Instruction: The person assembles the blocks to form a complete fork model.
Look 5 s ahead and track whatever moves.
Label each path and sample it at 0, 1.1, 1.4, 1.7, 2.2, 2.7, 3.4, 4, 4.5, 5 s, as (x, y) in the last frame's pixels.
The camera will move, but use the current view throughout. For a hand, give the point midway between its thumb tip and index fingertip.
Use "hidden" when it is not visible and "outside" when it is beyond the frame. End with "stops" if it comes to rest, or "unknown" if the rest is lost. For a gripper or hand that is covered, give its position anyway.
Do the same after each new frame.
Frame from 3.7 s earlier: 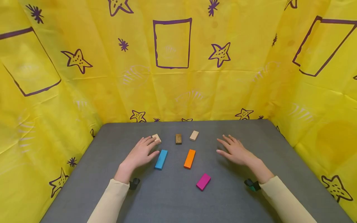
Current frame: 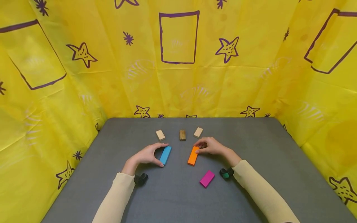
blue rectangular block: (165, 155) (166, 155) (167, 154) (169, 155) (172, 157) (174, 160) (177, 164) stops

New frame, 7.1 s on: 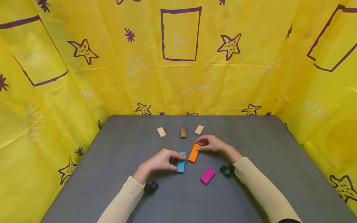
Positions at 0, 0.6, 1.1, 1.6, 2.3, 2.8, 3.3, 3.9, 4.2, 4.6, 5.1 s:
right hand: (194, 148) (195, 148) (195, 149) (195, 149) (198, 150) (202, 150) (204, 151) (205, 151) (204, 150) (201, 148) (197, 148)

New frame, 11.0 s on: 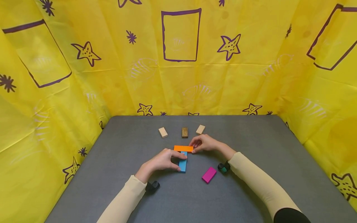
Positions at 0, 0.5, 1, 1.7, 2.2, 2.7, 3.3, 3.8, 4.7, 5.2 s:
right hand: (189, 150) (189, 151) (189, 151) (194, 148) (203, 155) (205, 161) (208, 169) (209, 173) (205, 172) (204, 173)

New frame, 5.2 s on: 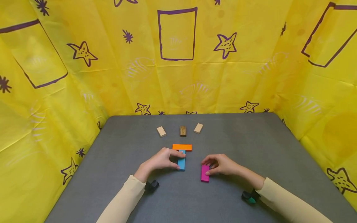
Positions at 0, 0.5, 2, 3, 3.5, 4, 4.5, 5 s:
magenta rectangular block: (205, 173) (205, 173) (202, 171) (191, 172) (186, 175) (184, 177) stops
right hand: (202, 171) (203, 174) (199, 173) (189, 174) (184, 177) (182, 180) stops

